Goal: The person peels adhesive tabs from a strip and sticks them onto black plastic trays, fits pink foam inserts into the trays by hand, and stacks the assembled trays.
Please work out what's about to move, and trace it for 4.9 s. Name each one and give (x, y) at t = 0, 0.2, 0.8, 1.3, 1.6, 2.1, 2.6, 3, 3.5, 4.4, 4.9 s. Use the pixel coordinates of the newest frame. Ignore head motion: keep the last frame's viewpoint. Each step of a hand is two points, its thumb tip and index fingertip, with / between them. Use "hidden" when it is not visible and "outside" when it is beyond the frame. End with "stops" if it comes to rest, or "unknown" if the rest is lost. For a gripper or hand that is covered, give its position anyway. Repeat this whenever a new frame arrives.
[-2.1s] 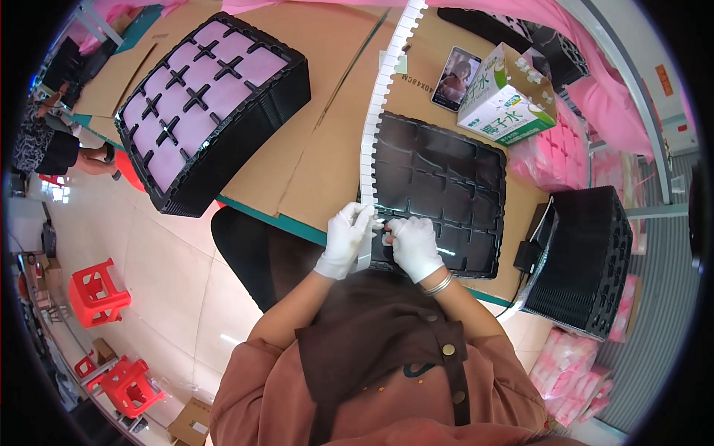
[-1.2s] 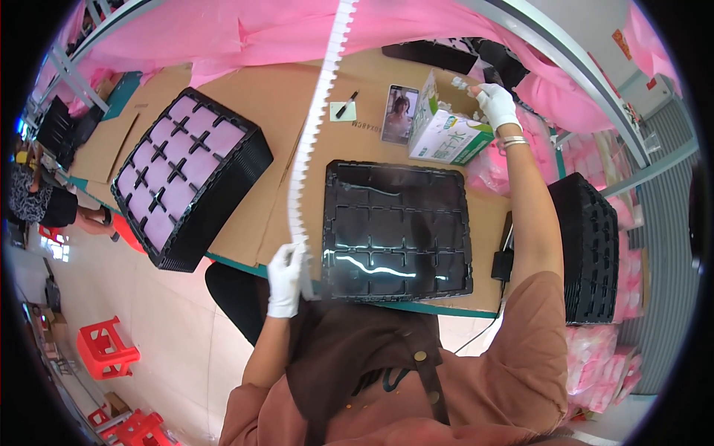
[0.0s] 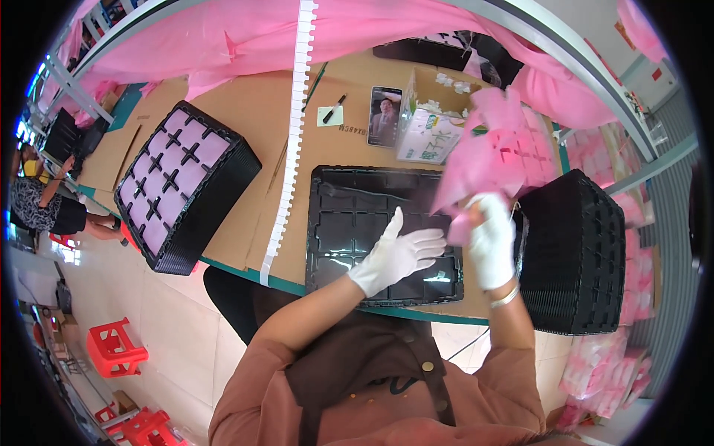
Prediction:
pink foam insert: (482, 156) (428, 221) (373, 246) (390, 248) (396, 237) (390, 238) (387, 235) (388, 234) (389, 236) (386, 236) (383, 244)
left hand: (398, 213)/(432, 237) (382, 234)/(389, 233) (330, 250)/(328, 236) (345, 249)/(340, 228) (345, 251)/(341, 227) (358, 238)/(352, 201) (336, 236)/(319, 212) (327, 238)/(305, 211) (396, 213)/(385, 188) (333, 284)/(326, 236) (310, 291)/(296, 273)
right hand: (472, 213)/(475, 212) (410, 275)/(411, 268) (423, 232)/(422, 226) (445, 222)/(450, 205) (454, 215)/(456, 195) (449, 224)/(455, 207) (450, 224)/(456, 208) (457, 228)/(464, 214) (430, 187)/(425, 178) (443, 283)/(446, 239) (475, 256)/(475, 247)

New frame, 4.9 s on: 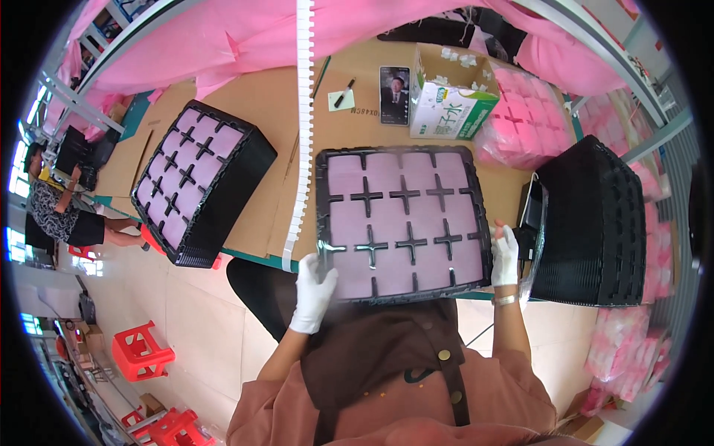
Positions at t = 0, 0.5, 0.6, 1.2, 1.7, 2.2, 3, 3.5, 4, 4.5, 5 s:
white strip of adhesive tabs: (306, 118) (306, 118) (306, 118) (298, 120) (281, 140) (283, 135) (276, 152) (279, 153) (275, 140) (277, 147) (278, 148)
black plastic tray: (402, 221) (183, 178) (182, 183) (190, 169) stops
pink foam insert: (404, 221) (183, 178) (182, 184) (190, 169) stops
left hand: (333, 272)/(318, 255) (155, 259)/(150, 249) (161, 258)/(157, 251) (168, 234)/(163, 236) (294, 229)/(298, 232) (313, 226)/(319, 229) (303, 226)/(310, 230) (299, 227)/(303, 224) (300, 228)/(306, 233) (308, 231)/(316, 236) (306, 231)/(312, 236)
right hand: (496, 229)/(496, 221) (385, 227)/(378, 214) (351, 213)/(350, 195) (301, 193)/(304, 195) (309, 203)/(308, 199) (328, 240)/(331, 240) (327, 244)/(327, 239) (343, 222)/(345, 221) (460, 70)/(461, 67) (327, 241)/(332, 238) (323, 242)/(328, 237)

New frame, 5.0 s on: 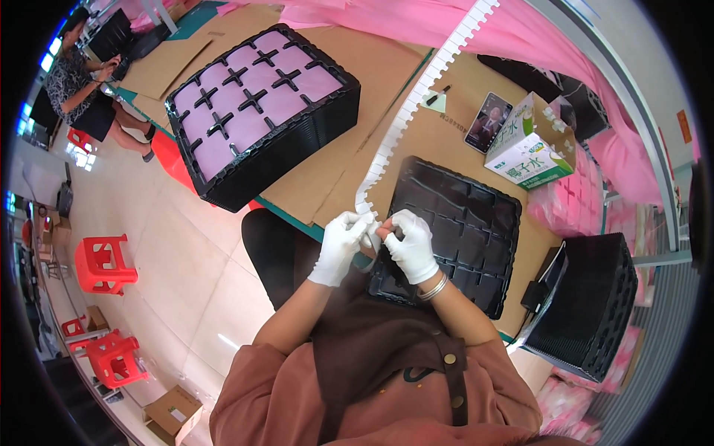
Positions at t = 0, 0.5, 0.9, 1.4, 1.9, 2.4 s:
white strip of adhesive tabs: (398, 125) (392, 120) (400, 122) (412, 121) (413, 123) (387, 124)
left hand: (369, 216)/(370, 222) (354, 210)/(357, 218) (353, 218)/(355, 223) (383, 221)/(381, 228) (401, 230)/(398, 235) (375, 213)/(374, 219)
right hand: (381, 233)/(390, 230) (416, 203)/(424, 205) (427, 178)/(429, 167) (394, 232)/(393, 229) (399, 247)/(403, 243) (402, 265)/(407, 260)

